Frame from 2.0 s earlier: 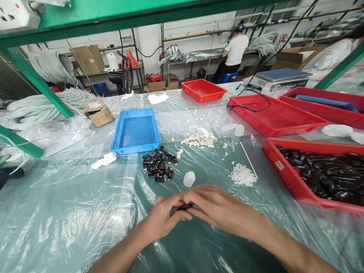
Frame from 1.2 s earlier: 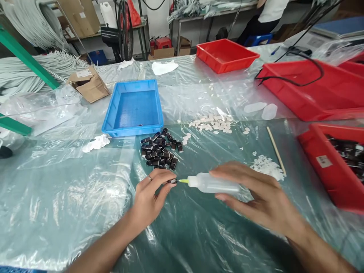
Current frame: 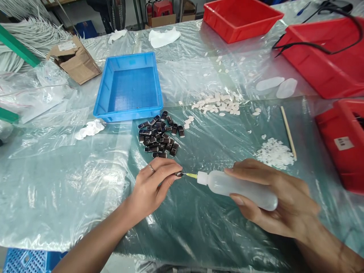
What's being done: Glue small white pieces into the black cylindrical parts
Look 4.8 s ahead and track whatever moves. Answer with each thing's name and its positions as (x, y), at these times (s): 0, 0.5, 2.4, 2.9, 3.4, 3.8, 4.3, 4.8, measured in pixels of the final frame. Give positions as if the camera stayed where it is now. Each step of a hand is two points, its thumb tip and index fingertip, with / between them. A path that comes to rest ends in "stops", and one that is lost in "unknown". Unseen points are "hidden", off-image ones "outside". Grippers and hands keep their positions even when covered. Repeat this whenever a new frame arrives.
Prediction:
translucent glue bottle with yellow nozzle: (238, 189) (242, 192) (243, 196) (246, 196) (248, 196) (258, 202) (219, 149) (196, 159)
small black cylindrical part: (179, 174) (179, 175) (182, 177) (183, 178) (184, 178) (185, 179) (181, 184) (176, 181)
left hand: (174, 178)/(185, 169) (174, 178)/(184, 170) (177, 182)/(192, 171) (177, 182)/(193, 173) (182, 183)/(197, 175) (177, 183)/(197, 173) (175, 187)/(192, 180) (172, 185)/(186, 181)
right hand: (235, 191)/(228, 173) (240, 191)/(230, 177) (241, 195)/(234, 183) unknown

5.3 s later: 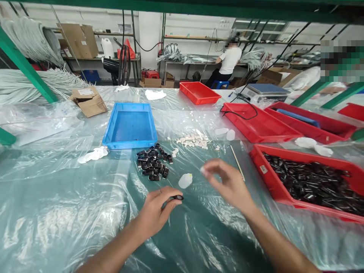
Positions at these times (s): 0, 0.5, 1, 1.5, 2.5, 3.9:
small black cylindrical part: (177, 198) (179, 207) (182, 202) (180, 200) (175, 198) (188, 212)
small white oval piece: (202, 170) (185, 206) (186, 202) hidden hidden hidden
left hand: (176, 201)/(183, 196) (182, 210)/(192, 210) (183, 209)/(189, 198) (180, 211)/(190, 207) (181, 200)/(179, 186) (189, 217)/(195, 213)
right hand: (204, 174)/(202, 169) (199, 223)/(188, 213) (252, 173)/(245, 166) (227, 161)/(228, 161) unknown

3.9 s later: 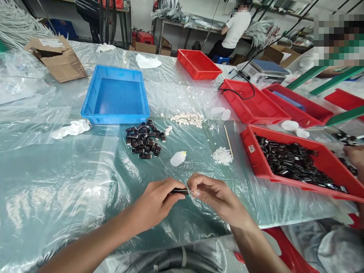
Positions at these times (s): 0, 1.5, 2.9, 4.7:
small black cylindrical part: (180, 191) (184, 197) (187, 203) hidden
small white plastic insert: (189, 190) (191, 198) (192, 203) hidden
left hand: (182, 196)/(188, 192) (183, 199)/(189, 198) (179, 204)/(191, 202) (168, 176)/(176, 173)
right hand: (194, 192)/(194, 195) (193, 198)/(194, 200) (194, 203)/(194, 201) (263, 168)/(265, 162)

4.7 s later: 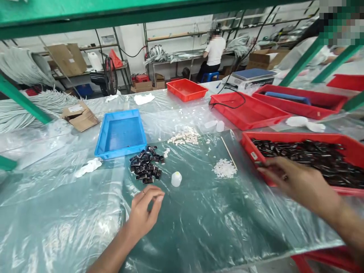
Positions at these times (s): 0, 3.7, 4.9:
small black cylindrical part: (260, 165) (168, 191) (169, 194)
left hand: (161, 198)/(166, 194) (165, 195)/(173, 185) (164, 198)/(173, 186)

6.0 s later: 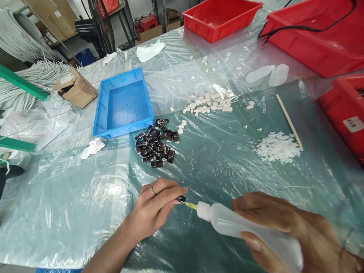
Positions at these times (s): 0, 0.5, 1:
right hand: (235, 223)/(229, 212) (221, 235)/(220, 213) (241, 219)/(234, 217)

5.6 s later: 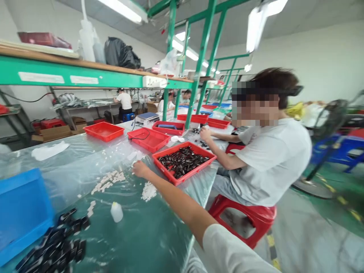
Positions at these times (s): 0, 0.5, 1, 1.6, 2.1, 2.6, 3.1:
small white oval piece: hidden hidden (123, 243) outside outside outside outside

